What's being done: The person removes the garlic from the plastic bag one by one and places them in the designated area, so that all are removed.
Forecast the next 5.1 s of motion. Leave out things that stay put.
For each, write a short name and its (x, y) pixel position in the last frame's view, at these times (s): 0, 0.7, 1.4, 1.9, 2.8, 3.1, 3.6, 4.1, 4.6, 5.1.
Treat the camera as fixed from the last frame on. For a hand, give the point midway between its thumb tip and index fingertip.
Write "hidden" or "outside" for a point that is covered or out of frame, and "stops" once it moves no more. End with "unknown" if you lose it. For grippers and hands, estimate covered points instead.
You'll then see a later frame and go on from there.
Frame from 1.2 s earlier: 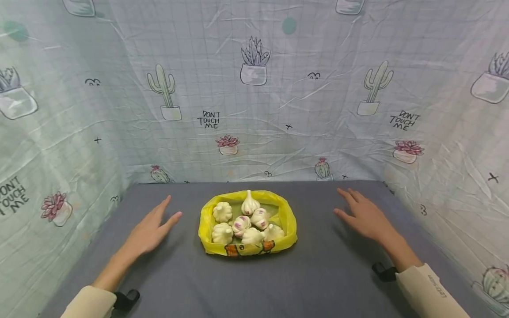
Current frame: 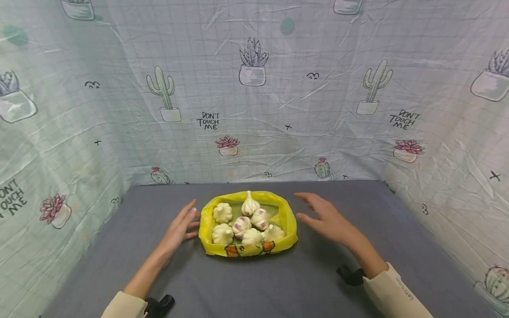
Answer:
white garlic bulb: (274, 234) (274, 234) (274, 234) (270, 233) (272, 236) (272, 237) (271, 235) (271, 233) (276, 227) (282, 221)
left hand: (194, 204) (206, 210) (212, 213) (212, 216) stops
right hand: (294, 206) (273, 216) (268, 229) (267, 235) (270, 237) (267, 239) (266, 239) (266, 236) (269, 227) (276, 220)

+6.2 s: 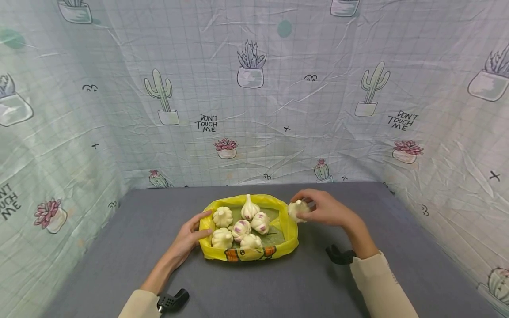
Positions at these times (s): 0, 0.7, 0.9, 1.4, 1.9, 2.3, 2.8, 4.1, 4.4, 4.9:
white garlic bulb: (298, 211) (305, 206) (306, 205) (312, 201) (318, 200) (320, 198) (321, 198) (316, 199) (315, 199) (313, 202)
right hand: (293, 211) (300, 207) (301, 206) (307, 203) (314, 197) (317, 195) (317, 195) (314, 196) (311, 197) (309, 200)

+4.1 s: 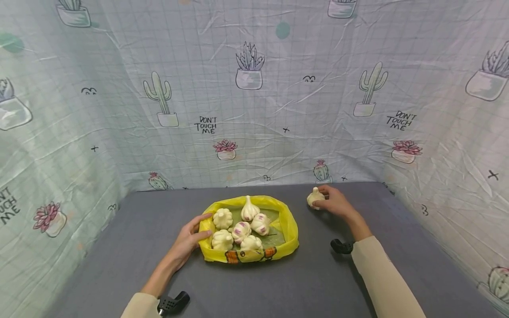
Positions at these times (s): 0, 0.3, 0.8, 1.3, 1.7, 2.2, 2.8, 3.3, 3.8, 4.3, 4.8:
right hand: (313, 197) (311, 197) (309, 201) (309, 201) (309, 201) (309, 198) (305, 184) (279, 183) (253, 197) (249, 217) (252, 226)

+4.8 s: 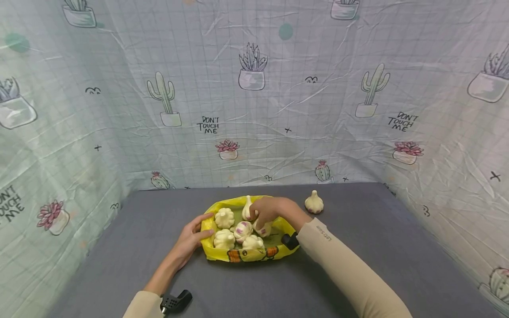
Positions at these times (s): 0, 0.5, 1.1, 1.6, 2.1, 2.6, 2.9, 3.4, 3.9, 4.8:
purple-streaked garlic bulb: (262, 227) (264, 228) (261, 223) (258, 215) (260, 208) (273, 204) (278, 205) (283, 202) (292, 199) (310, 189)
right hand: (254, 226) (252, 231) (253, 226) (249, 219) (253, 209) (262, 204) (268, 205) (274, 203) (285, 200) (304, 189)

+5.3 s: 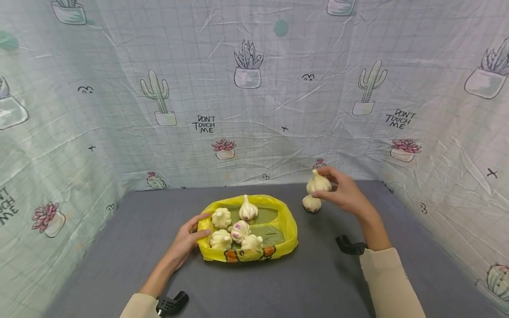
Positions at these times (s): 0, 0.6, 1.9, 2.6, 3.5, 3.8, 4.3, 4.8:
purple-streaked garlic bulb: (319, 185) (328, 183) (335, 193) (335, 199) stops
right hand: (313, 183) (323, 181) (332, 189) (332, 195) stops

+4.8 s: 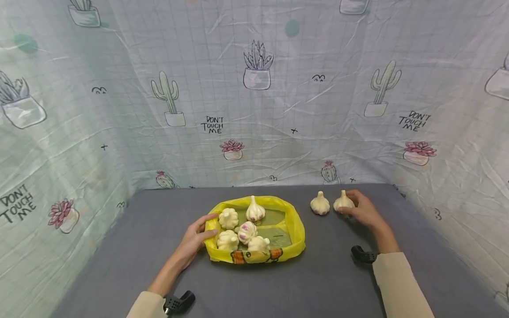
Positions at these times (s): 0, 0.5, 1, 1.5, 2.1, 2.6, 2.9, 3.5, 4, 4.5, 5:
right hand: (340, 202) (341, 202) (344, 200) (343, 199) (344, 200) (344, 200) (346, 198) (348, 186) (341, 180) (328, 180) (312, 185)

